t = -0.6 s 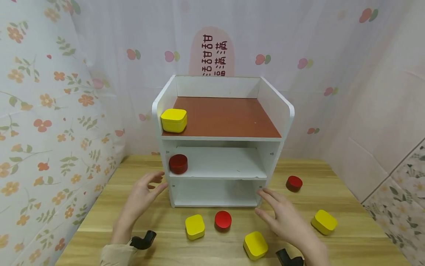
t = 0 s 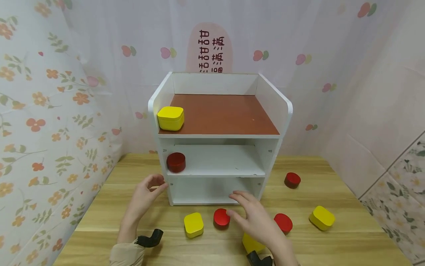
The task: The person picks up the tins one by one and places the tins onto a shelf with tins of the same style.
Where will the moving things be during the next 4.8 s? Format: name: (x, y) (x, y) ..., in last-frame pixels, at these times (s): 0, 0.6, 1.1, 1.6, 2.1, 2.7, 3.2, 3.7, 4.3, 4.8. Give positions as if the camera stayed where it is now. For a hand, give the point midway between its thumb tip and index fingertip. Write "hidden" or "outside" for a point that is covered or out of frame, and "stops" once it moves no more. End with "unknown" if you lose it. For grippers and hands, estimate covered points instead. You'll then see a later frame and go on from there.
yellow square tin: (194, 225) (194, 225) (194, 225) (194, 225) (193, 224) (192, 224) (192, 221) (194, 208) (197, 184) (200, 161)
right hand: (230, 206) (204, 213) (193, 217) (189, 220) (190, 225) (191, 227) (190, 223) (192, 210) (196, 186) (199, 162)

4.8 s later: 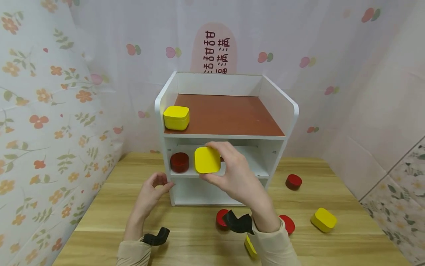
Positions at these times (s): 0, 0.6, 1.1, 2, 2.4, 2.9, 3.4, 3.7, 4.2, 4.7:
yellow square tin: (207, 160) (213, 128) (213, 119) stops
right hand: (206, 162) (212, 129) (211, 119) (208, 117) (207, 115) (217, 122) (245, 146) (256, 166) (258, 202) (256, 230)

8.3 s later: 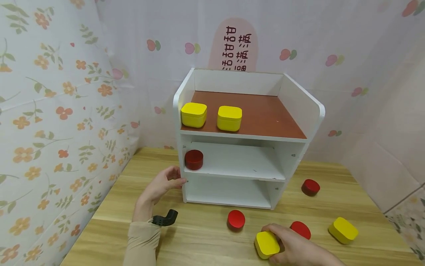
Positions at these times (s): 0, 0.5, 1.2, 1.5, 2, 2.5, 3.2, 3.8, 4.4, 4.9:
yellow square tin: (267, 245) (271, 233) (274, 200) (277, 191) (282, 177) (280, 145) (266, 123) (264, 121) stops
right hand: (268, 248) (271, 235) (275, 203) (278, 194) (284, 178) (283, 147) (268, 122) (264, 120) (265, 110) (268, 97)

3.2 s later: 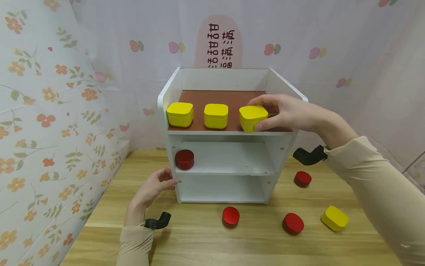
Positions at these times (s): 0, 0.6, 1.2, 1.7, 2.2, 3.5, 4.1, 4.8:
right hand: (254, 118) (250, 116) (250, 105) (251, 93) (291, 97) (369, 187) (358, 199) (344, 215)

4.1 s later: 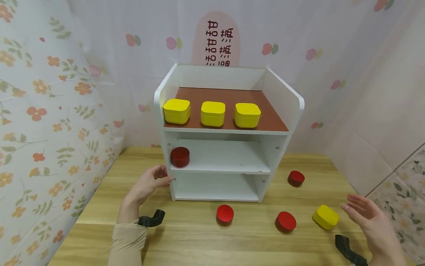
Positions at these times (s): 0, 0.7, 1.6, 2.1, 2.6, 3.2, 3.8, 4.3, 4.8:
yellow square tin: (325, 217) (325, 217) (326, 215) (327, 212) (332, 206) (336, 198) (325, 187) (323, 167) (308, 144)
right hand: (349, 198) (335, 214) (329, 215) (331, 210) (337, 205) (341, 196) (327, 185) (324, 167) (311, 144)

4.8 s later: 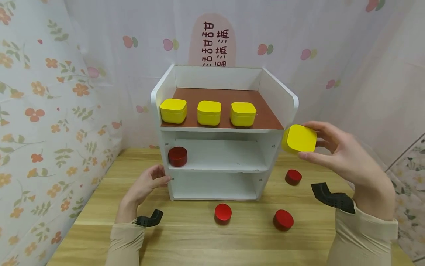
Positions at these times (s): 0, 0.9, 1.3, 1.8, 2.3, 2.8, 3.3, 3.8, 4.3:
yellow square tin: (299, 140) (274, 118) (273, 115) stops
right hand: (305, 142) (278, 120) (276, 114) (275, 114) (274, 114) (271, 113) (280, 109) (288, 119) (284, 149)

